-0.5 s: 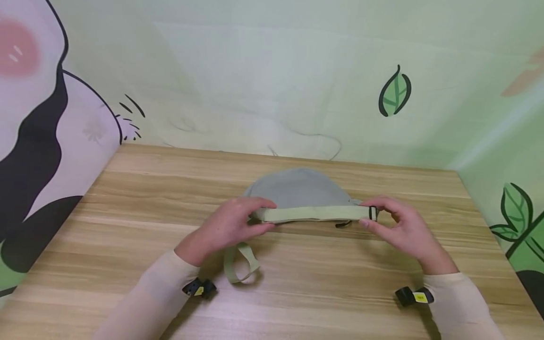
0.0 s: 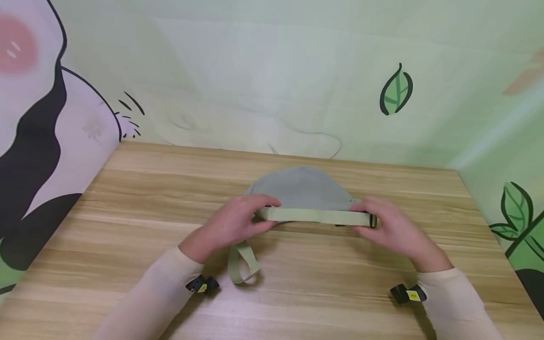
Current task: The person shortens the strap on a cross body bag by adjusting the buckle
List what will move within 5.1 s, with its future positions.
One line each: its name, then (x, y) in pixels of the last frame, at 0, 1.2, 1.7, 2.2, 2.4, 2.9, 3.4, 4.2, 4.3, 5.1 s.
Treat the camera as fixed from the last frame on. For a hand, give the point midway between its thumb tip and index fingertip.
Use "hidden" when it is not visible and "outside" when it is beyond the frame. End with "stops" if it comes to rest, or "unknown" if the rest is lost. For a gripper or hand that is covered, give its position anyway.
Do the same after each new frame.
left hand: (275, 212) (265, 215) (259, 217) (253, 223) (251, 224) (248, 225) (240, 222) (237, 225) (236, 223) (230, 218)
right hand: (340, 218) (363, 210) (371, 208) (378, 208) (381, 207) (384, 206) (389, 207) (389, 206) (389, 205) (402, 199)

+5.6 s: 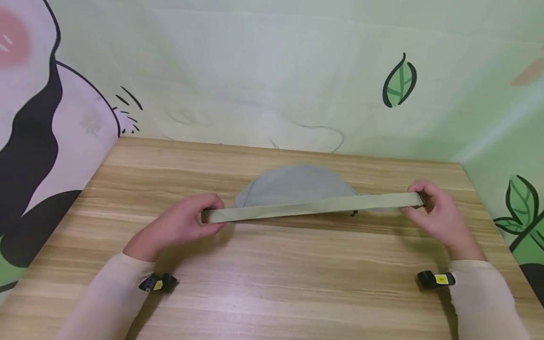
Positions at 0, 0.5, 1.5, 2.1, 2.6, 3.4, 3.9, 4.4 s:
left hand: (224, 218) (224, 213) (220, 208) (212, 210) (213, 213) (211, 216) (209, 212) (209, 223)
right hand: (392, 200) (387, 199) (393, 200) (381, 210) (377, 214) (377, 216) (367, 224) (364, 234)

